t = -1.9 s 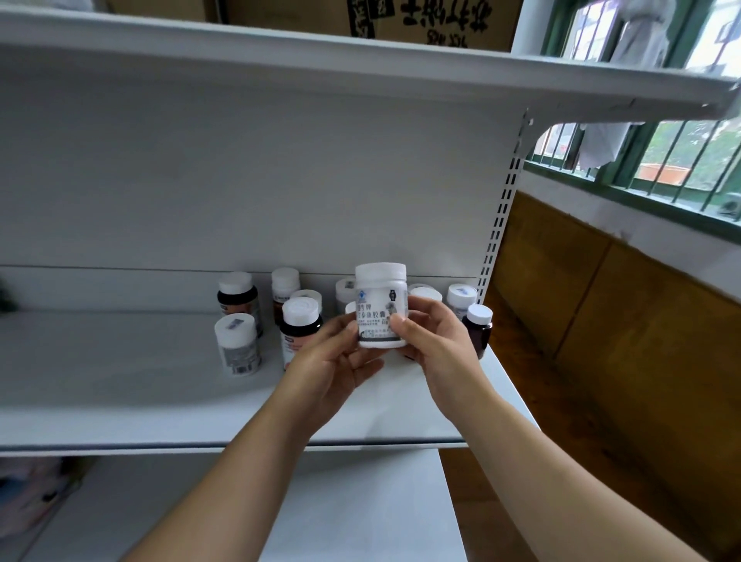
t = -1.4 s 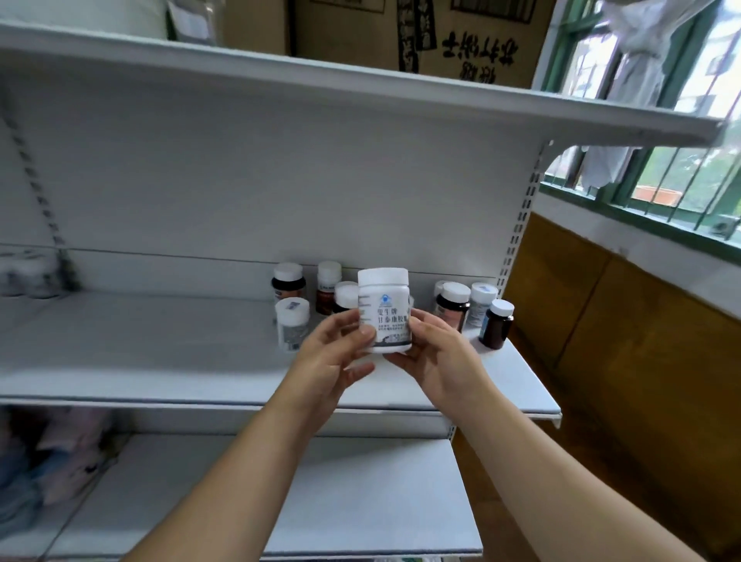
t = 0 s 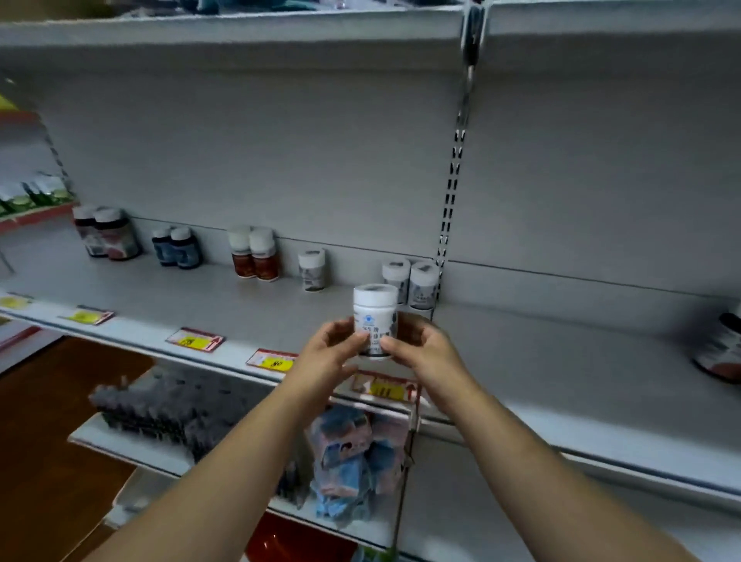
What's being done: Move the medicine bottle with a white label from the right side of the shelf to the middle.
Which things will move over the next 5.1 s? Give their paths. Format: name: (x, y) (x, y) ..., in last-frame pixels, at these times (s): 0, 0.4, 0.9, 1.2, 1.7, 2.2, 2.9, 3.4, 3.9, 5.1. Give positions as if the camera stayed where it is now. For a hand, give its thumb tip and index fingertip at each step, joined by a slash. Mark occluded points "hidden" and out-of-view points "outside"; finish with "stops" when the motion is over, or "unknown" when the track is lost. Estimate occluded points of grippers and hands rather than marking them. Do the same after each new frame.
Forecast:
white bottle with grey-trimmed label: (375, 320) (373, 297) (389, 292) stops
left hand: (366, 330)/(366, 321) (372, 310)/(371, 300) (384, 305)/(385, 298) (388, 297)/(389, 298) (370, 292)/(372, 286) (648, 382)/(631, 360) outside outside outside outside
right hand: (378, 340)/(382, 315) (358, 310)/(374, 295) (382, 304)/(389, 288) (383, 303)/(394, 290) (417, 308)/(435, 293) (677, 413)/(689, 383) outside outside outside outside

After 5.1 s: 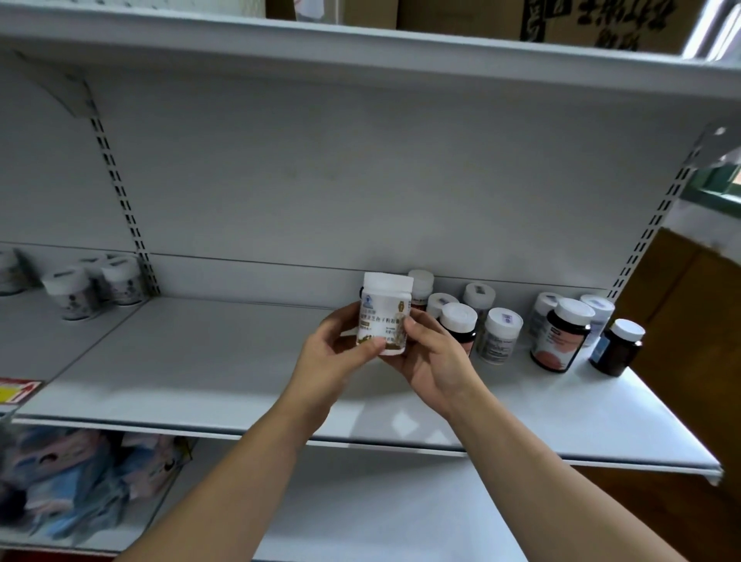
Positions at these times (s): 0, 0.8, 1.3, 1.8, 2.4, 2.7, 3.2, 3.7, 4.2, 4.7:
white bottle with gold-trimmed label: (384, 313) (342, 319) (216, 410) outside outside outside outside (29, 278) (33, 272) (29, 267)
left hand: (383, 340)/(374, 301) (327, 343)/(319, 309) (188, 460)/(167, 407) outside outside outside outside outside/(10, 277) outside/(13, 275) outside
right hand: (400, 319)/(384, 303) (359, 330)/(337, 315) (238, 422)/(205, 406) outside outside outside outside/(10, 292) (15, 293)/(41, 276) (22, 287)/(50, 272) outside/(13, 242)

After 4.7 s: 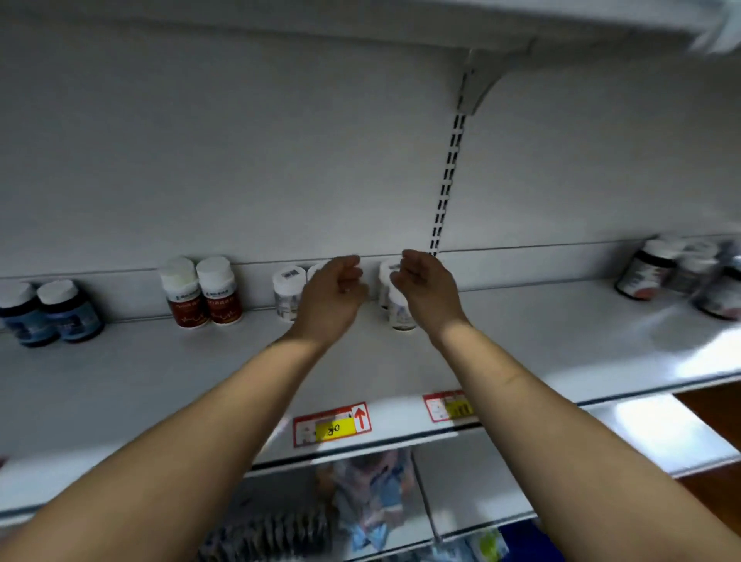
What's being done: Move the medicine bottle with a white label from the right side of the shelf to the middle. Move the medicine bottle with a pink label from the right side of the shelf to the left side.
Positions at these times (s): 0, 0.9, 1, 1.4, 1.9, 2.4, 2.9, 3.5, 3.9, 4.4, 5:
dark bottle with pink label: outside outside outside outside (735, 289) outside outside outside outside outside outside
left hand: (365, 286)/(362, 259) outside outside outside outside/(706, 285) outside outside outside outside outside outside
right hand: (394, 277)/(402, 256) outside outside outside outside/(727, 281) outside outside outside outside outside outside

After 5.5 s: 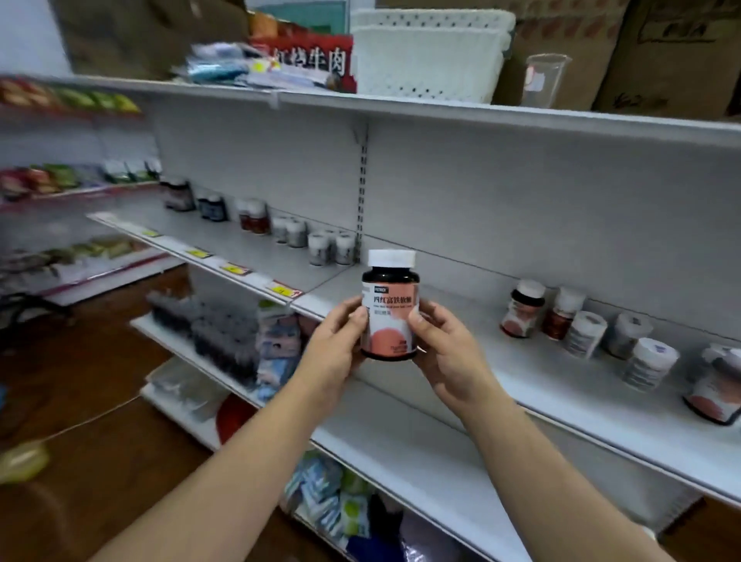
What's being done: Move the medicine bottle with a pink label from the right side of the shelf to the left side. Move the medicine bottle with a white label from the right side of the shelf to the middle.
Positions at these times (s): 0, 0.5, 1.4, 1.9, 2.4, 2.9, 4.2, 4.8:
dark bottle with pink label: (390, 305) (71, 259) (72, 173) (88, 166) (116, 176) (123, 176) (88, 167) hidden
left hand: (367, 310)/(377, 295) (81, 270)/(92, 258) (85, 189)/(88, 182) (113, 188)/(118, 180) (133, 197)/(142, 190) (140, 199)/(151, 191) (166, 194)/(179, 192) (341, 255)/(357, 252)
right hand: (404, 316)/(398, 302) (117, 272)/(118, 260) (102, 192)/(100, 184) (115, 187)/(118, 179) (138, 199)/(148, 193) (145, 200)/(152, 194) (179, 201)/(196, 199) (348, 271)/(370, 270)

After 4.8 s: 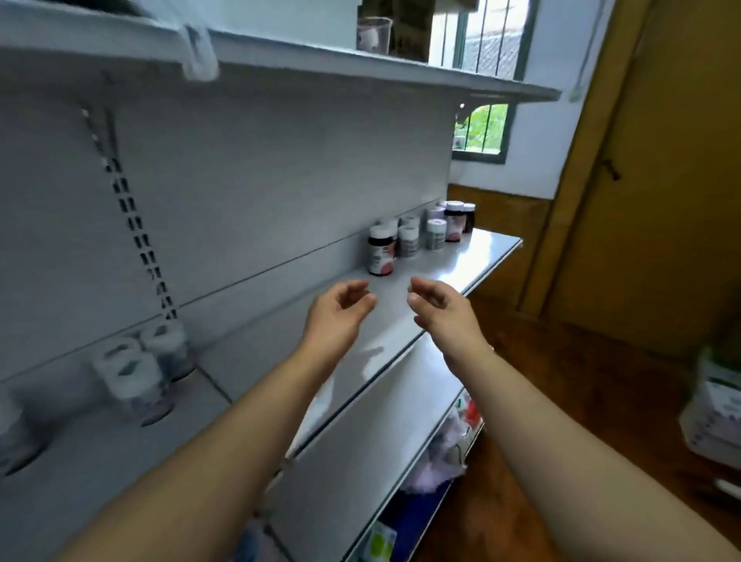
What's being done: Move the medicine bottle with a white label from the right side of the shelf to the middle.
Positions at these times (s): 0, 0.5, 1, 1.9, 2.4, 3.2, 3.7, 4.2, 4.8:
white bottle with gold-trimmed label: (435, 234) (435, 234) (435, 234) (451, 223) (491, 203) (509, 203) (502, 212) (534, 253) (424, 421)
left hand: (373, 292)/(370, 278) (471, 243)/(464, 236) (451, 241)/(439, 237) (453, 232)/(447, 223) (499, 210)/(493, 206) (513, 210)/(512, 199) (506, 222)/(507, 209) (546, 268)/(548, 251) (446, 456)/(422, 436)
right hand: (409, 293)/(411, 277) (492, 242)/(488, 235) (463, 237)/(458, 231) (457, 226)/(450, 222) (496, 206)/(487, 201) (510, 202)/(507, 199) (500, 212)/(500, 207) (517, 255)/(522, 250) (417, 423)/(409, 403)

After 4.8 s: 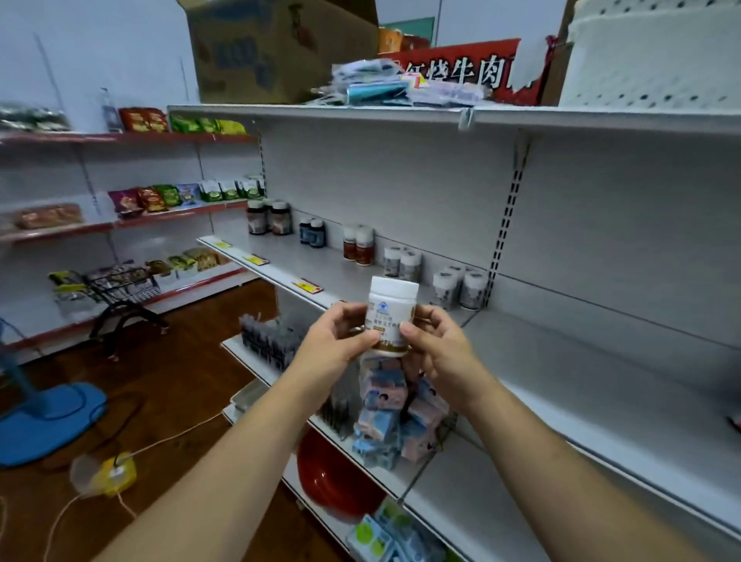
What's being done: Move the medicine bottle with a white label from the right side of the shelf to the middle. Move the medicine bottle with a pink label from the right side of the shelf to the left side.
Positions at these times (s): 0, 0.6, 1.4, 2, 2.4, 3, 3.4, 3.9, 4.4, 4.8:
white bottle with gold-trimmed label: (390, 315) (366, 258) (378, 265) (382, 265) (382, 263) (382, 263) hidden hidden hidden hidden
left hand: (378, 334)/(378, 308) (358, 265)/(357, 245) (376, 269)/(379, 260) (375, 264)/(375, 255) (376, 243)/(381, 233) (563, 347)/(570, 326) outside outside outside outside
right hand: (398, 326)/(402, 312) (365, 266)/(373, 255) (372, 272)/(384, 265) (382, 272)/(394, 266) (397, 257)/(413, 253) (596, 386)/(634, 375) outside outside outside outside

